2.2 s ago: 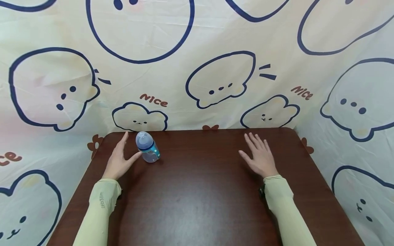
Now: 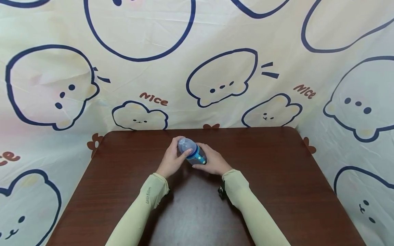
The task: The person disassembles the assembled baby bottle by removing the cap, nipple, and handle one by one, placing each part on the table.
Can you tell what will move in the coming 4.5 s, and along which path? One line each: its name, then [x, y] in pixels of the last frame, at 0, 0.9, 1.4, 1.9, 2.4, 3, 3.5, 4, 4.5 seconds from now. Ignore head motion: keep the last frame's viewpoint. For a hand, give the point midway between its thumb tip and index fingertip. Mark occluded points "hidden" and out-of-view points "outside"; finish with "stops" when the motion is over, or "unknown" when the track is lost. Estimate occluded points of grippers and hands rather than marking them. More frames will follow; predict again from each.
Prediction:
left hand: [184, 144] [191, 146] [192, 148] [191, 149] [194, 149] [193, 147] [192, 145] stops

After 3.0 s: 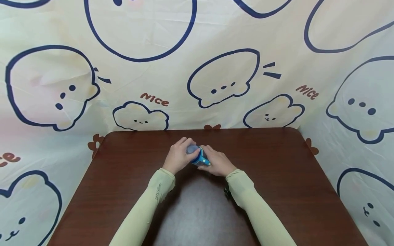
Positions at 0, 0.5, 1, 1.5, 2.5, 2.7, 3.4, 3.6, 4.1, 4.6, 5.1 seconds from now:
clear dome bottle cap: [193, 150] [192, 149] [191, 148] [191, 147] [189, 147] [190, 147] [190, 149] [189, 149] [189, 148] [187, 147] [185, 147]

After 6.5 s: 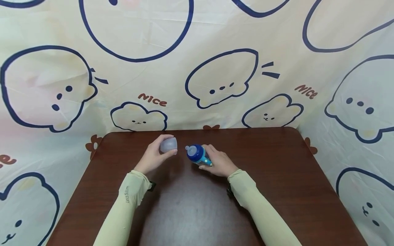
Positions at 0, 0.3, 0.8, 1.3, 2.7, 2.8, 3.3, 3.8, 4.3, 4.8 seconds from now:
clear dome bottle cap: [169, 146] [165, 147] [161, 149] [156, 149] [154, 145] [154, 144] [153, 145] [151, 146] stops
left hand: [171, 144] [168, 146] [163, 148] [158, 148] [152, 142] [152, 142] [151, 143] [150, 145] stops

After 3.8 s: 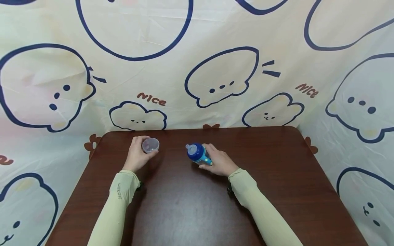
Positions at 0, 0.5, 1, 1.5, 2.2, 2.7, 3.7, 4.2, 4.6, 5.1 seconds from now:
left hand: [149, 145] [149, 146] [148, 147] [146, 148] [146, 150] [147, 149] [146, 150] [146, 150] [148, 143] [182, 145]

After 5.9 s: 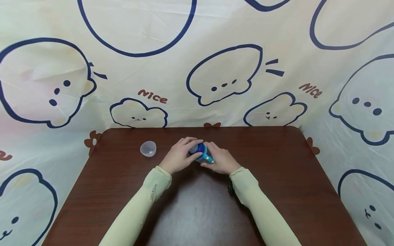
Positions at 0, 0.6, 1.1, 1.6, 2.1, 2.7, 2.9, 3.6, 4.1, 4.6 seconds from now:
baby bottle with teal handles: [203, 154] [211, 155] stops
nipple with dark blue screw ring: [197, 149] [205, 150] [206, 150] [207, 150] [207, 149] [205, 149] [206, 148] [208, 147] stops
left hand: [198, 148] [206, 150] [206, 151] [206, 149] [208, 149] [208, 148] [209, 147] [210, 145] [210, 143] [206, 142]
right hand: [197, 154] [205, 155] stops

